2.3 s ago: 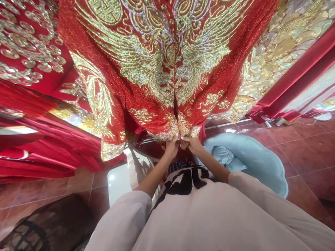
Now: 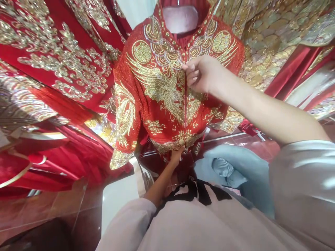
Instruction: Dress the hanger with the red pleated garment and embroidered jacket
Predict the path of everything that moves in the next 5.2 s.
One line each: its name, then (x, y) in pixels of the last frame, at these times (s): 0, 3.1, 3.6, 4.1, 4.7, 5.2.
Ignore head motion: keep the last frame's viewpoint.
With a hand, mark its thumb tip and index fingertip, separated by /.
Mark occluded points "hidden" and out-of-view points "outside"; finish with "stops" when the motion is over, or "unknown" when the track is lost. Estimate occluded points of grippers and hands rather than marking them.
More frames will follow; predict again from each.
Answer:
red gold-embroidered jacket: (178, 87) hidden hidden (152, 169) stops
red pleated skirt: (181, 164) (181, 164) (180, 107) (180, 98) (184, 105) (187, 104)
maroon hanger with metal hook: (180, 17) (170, 23) (178, 26) (177, 23) stops
right hand: (195, 69)/(183, 71) (185, 23)/(185, 36) (201, 31)/(200, 34) (175, 97)/(182, 107) (187, 118)/(185, 119) (180, 101)/(178, 106)

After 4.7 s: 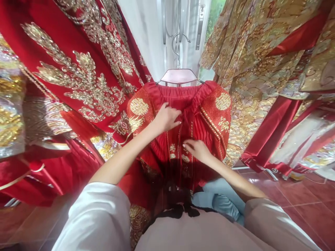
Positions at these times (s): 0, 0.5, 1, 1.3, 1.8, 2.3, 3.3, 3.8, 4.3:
red pleated skirt: (181, 132) (182, 133) (180, 132) (179, 128) (178, 131) (180, 130) (174, 159) (177, 150) (178, 137)
left hand: (179, 121)/(178, 115) (174, 130)/(169, 130) (176, 130)/(172, 132) (172, 129)/(169, 133) (158, 108)/(148, 100) (127, 83)/(120, 83) (136, 134)/(137, 132) (133, 117)/(131, 118) (117, 63)/(111, 48)
right hand: (183, 145)/(182, 145) (176, 129)/(175, 133) (179, 133)/(178, 135) (180, 159)/(181, 162) (201, 105)/(207, 101) (233, 78)/(243, 87) (237, 96)/(224, 110) (232, 86)/(237, 92) (230, 88)/(232, 94)

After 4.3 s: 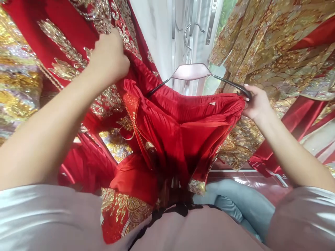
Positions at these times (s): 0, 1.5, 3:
red pleated skirt: (183, 136) (199, 126) (186, 130)
left hand: (126, 59)/(120, 44) (222, 74)/(209, 77) (156, 79)/(160, 93)
right hand: (242, 86)/(244, 93) (252, 78)/(253, 70) (223, 86)/(232, 94)

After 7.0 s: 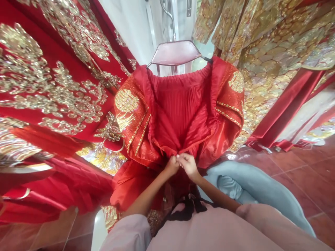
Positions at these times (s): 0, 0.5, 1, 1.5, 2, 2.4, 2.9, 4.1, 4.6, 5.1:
red pleated skirt: (179, 122) (179, 120) (179, 119) (179, 120) (182, 122) (180, 120) (181, 118) (183, 125) (187, 130) (184, 127)
right hand: (177, 158)/(181, 165) (179, 143)/(178, 148) (183, 145)/(181, 150) (184, 128)/(182, 132) (183, 126)/(182, 134) (182, 146)/(184, 151) (187, 149)/(186, 153) (238, 97)/(237, 89) (215, 84)/(207, 68) (199, 92)/(197, 92)

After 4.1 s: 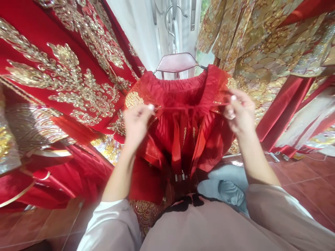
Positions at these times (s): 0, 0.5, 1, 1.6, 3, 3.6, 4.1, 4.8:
left hand: (153, 107)/(152, 117) (168, 89)/(167, 103) (168, 101)/(166, 106) (164, 105)/(168, 111) (176, 98)/(177, 99) (173, 89)/(172, 97) (169, 96)/(167, 101) (150, 85)/(144, 89)
right hand: (229, 99)/(228, 92) (207, 87)/(201, 75) (196, 95)/(195, 95) (201, 97)/(202, 92) (189, 91)/(187, 93) (189, 85)/(197, 90) (196, 95)/(200, 95) (228, 86)/(224, 77)

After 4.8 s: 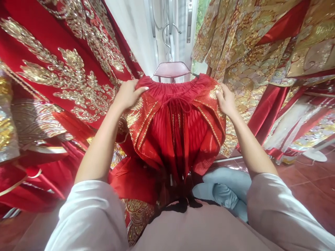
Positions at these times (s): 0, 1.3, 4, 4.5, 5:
red gold-embroidered jacket: (136, 194) (136, 194) (116, 177) (112, 120) (106, 127)
red pleated skirt: (177, 125) (177, 126) (169, 127) stops
left hand: (148, 87)/(142, 91) (131, 86)/(139, 98) (147, 155)/(141, 141) (98, 124)/(94, 116) (77, 104)/(57, 93)
right hand: (217, 90)/(215, 83) (214, 77)/(208, 84) unknown

